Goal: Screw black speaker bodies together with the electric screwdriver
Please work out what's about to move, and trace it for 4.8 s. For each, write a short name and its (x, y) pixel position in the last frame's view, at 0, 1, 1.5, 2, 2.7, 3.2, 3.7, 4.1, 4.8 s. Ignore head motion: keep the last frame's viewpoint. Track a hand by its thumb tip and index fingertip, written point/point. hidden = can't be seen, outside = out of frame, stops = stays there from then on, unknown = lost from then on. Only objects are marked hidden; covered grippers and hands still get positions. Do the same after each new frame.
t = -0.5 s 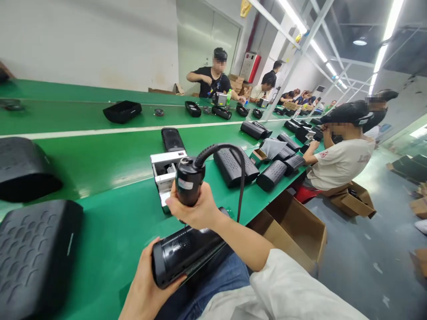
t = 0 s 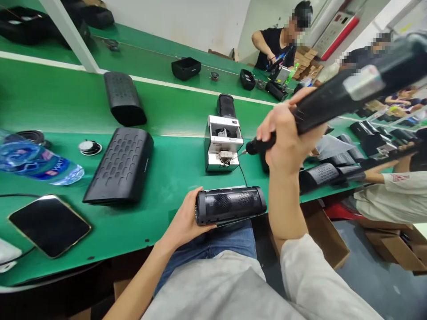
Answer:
black electric screwdriver: (334, 98) (331, 119) (286, 143) (286, 150) (276, 95) (292, 94) (283, 97) (329, 117) (322, 145)
black speaker body with grille: (231, 205) (231, 206) (221, 209) (225, 208) (230, 205) stops
right hand: (276, 99)/(290, 108) (287, 119)/(296, 123) (253, 146)/(262, 148) (260, 156)/(265, 160) (245, 98)/(253, 101) (250, 105)/(261, 106) (250, 100)/(258, 106) (284, 119)/(296, 117) (285, 150)/(296, 152)

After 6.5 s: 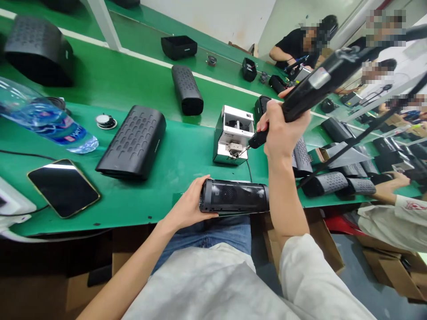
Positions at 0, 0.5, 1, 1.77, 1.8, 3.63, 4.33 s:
black electric screwdriver: (306, 96) (266, 226) (238, 216) (310, 195) (324, 190) hidden (303, 212)
black speaker body with grille: (236, 197) (233, 199) (227, 201) (229, 198) (232, 198) (226, 198) (226, 198)
right hand: (271, 97)/(282, 99) (233, 214)/(309, 227) (190, 217)/(215, 201) (236, 197)/(264, 175) (254, 186)/(291, 161) unknown

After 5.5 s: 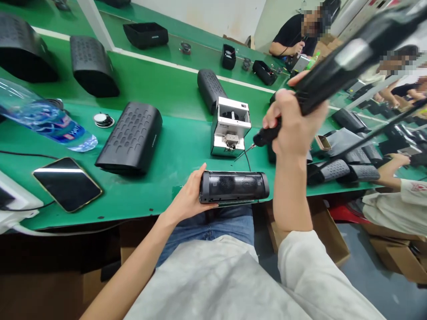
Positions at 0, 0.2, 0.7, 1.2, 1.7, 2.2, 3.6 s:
black electric screwdriver: (330, 78) (330, 102) (329, 150) (328, 189) (320, 186) (319, 94) (384, 196)

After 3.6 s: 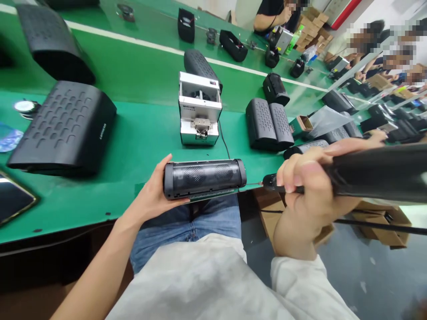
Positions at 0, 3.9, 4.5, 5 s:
black electric screwdriver: (357, 173) (272, 175) (393, 171) outside
black speaker body with grille: (205, 179) (185, 66) stops
black speaker body with grille: (57, 49) hidden (214, 181) (194, 177)
right hand: (298, 160)/(332, 154) (268, 168)/(260, 166) (388, 163)/(409, 144) outside/(228, 25)

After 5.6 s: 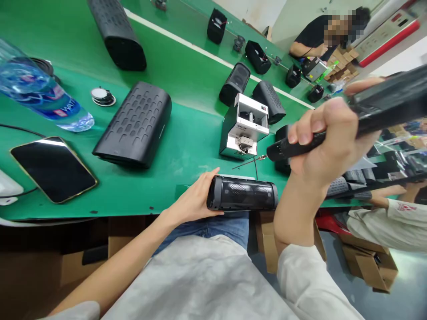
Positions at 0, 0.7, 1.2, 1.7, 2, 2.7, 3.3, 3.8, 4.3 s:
black electric screwdriver: (364, 116) (346, 125) (286, 144) (258, 153) (407, 111) (353, 85) (368, 127) (341, 138) (318, 147)
black speaker body with grille: (243, 194) (243, 195) (223, 187) (235, 196) (242, 194) stops
left hand: (222, 212)/(220, 167) (221, 213)/(221, 168) (225, 217)/(224, 177) (224, 223)/(223, 177) (221, 211)/(221, 171) stops
right hand: (325, 95)/(350, 91) (287, 99)/(318, 90) unknown

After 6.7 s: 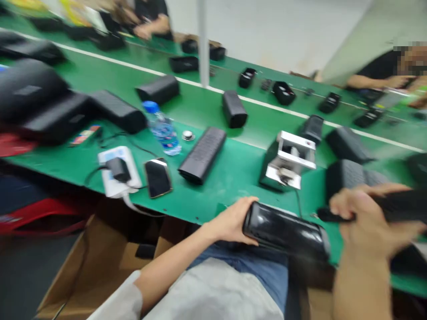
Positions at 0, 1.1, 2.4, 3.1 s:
black electric screwdriver: (387, 207) outside outside outside
black speaker body with grille: (286, 232) (281, 230) (273, 228) (280, 231)
left hand: (260, 252)/(261, 203) (255, 238)/(259, 200) (250, 227)/(253, 199) (254, 238)/(259, 199)
right hand: (347, 194)/(381, 195) (413, 160)/outside (399, 195)/(404, 210) (382, 125)/(381, 129)

